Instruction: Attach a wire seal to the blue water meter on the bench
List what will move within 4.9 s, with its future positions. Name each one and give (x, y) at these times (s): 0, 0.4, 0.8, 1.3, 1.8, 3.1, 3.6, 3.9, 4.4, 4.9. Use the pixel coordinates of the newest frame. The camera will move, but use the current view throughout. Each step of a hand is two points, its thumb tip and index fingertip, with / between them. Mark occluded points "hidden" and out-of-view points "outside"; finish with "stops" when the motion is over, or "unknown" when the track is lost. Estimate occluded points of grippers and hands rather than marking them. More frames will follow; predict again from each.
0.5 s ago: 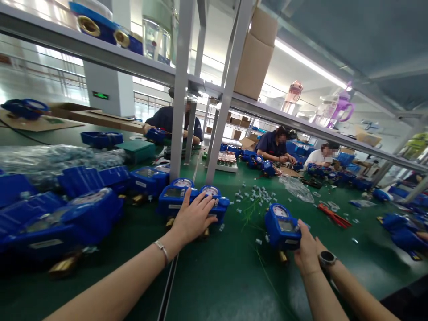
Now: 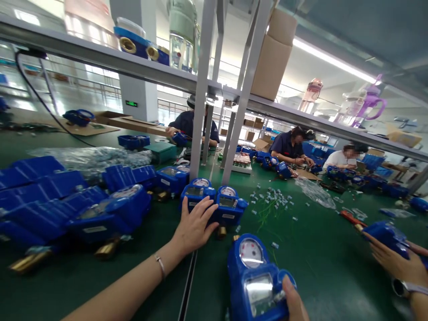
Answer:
blue water meter: (257, 281) (236, 276) (251, 269) (262, 274) (241, 245) (258, 271) (259, 263) (250, 250) stops
blue water meter: (229, 207) (241, 207) stops
clear seal with green wire: (275, 245) (275, 245) (278, 240) (309, 235) (322, 299) outside outside outside outside (320, 306)
left hand: (213, 219)/(217, 205) outside/(225, 269) (248, 298)/(235, 251) (240, 294)/(235, 248) (221, 252)/(218, 238) (250, 312)/(249, 277) (256, 300)/(251, 253) (248, 273)/(232, 237) (250, 272)/(235, 234) (249, 276)/(235, 237)

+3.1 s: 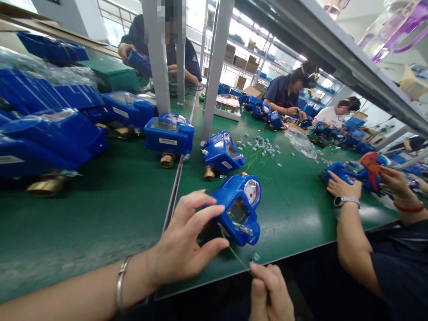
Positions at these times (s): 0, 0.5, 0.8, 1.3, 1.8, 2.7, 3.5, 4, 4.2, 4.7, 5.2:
blue water meter: (235, 210) (236, 202) (227, 191) stops
clear seal with green wire: (255, 259) (267, 263) (296, 311) (282, 271) (269, 235) (278, 239) (262, 241) (260, 241) (257, 239) (262, 238) (257, 243)
left hand: (224, 246)/(225, 216) (231, 233)/(228, 194) (224, 212)/(207, 180) (226, 211)/(211, 177) (225, 214)/(211, 180) (222, 212)/(205, 186) (218, 216)/(213, 204) (226, 234)/(233, 228) stops
right hand: (254, 282)/(249, 268) (288, 287)/(283, 266) (303, 290)/(297, 275) (272, 237)/(271, 249) (257, 224)/(260, 236) (280, 192)/(270, 192) (251, 221)/(255, 235) (249, 223)/(251, 236) (246, 222)/(249, 234) (251, 220)/(254, 232) (250, 226)/(253, 239)

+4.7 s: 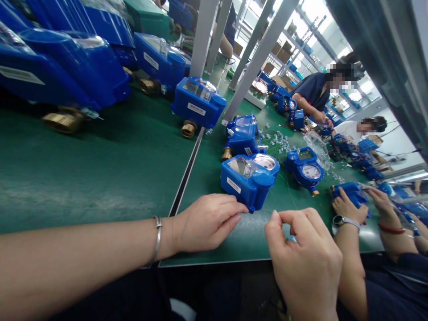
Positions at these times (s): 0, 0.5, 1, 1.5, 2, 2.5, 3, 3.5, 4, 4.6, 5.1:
clear seal with green wire: (292, 237) (292, 243) (291, 243) (291, 242) (291, 243) (285, 235) (252, 218) (267, 254) (234, 185) (237, 201) (256, 214)
left hand: (241, 220)/(249, 216) (241, 221)/(249, 216) (240, 221)/(250, 216) (241, 222)/(251, 214) (242, 223)/(252, 216) (241, 222)/(250, 217) (254, 224)/(255, 232) (223, 257)/(222, 270) (243, 266)/(233, 270) (241, 265)/(242, 265) (250, 256)/(244, 267)
right hand: (278, 215)/(277, 227) (282, 221)/(279, 235) (279, 218)/(278, 234) (279, 219)/(277, 233) (277, 220)/(278, 235) (277, 214)/(276, 225) (260, 218)/(254, 220) (262, 257)/(263, 244) (273, 251)/(276, 234) (256, 218)/(277, 194) (261, 215)/(261, 209)

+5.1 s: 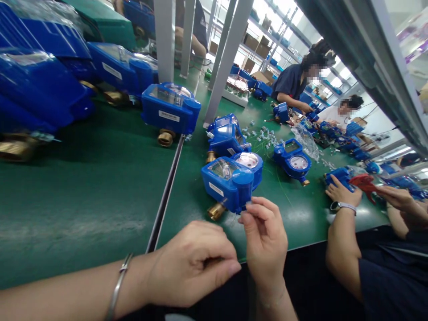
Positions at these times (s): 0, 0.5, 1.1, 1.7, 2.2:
clear seal with green wire: (241, 218) (250, 232) (250, 231) (246, 234) (243, 237)
left hand: (236, 265)/(232, 277) (230, 241)/(223, 255) (231, 241)/(222, 255) (229, 242)/(221, 256) (235, 238)/(233, 235)
right hand: (247, 218)/(246, 212) (258, 233)/(257, 226) (252, 239)/(257, 227) (242, 247)/(252, 229) (238, 250)/(253, 228)

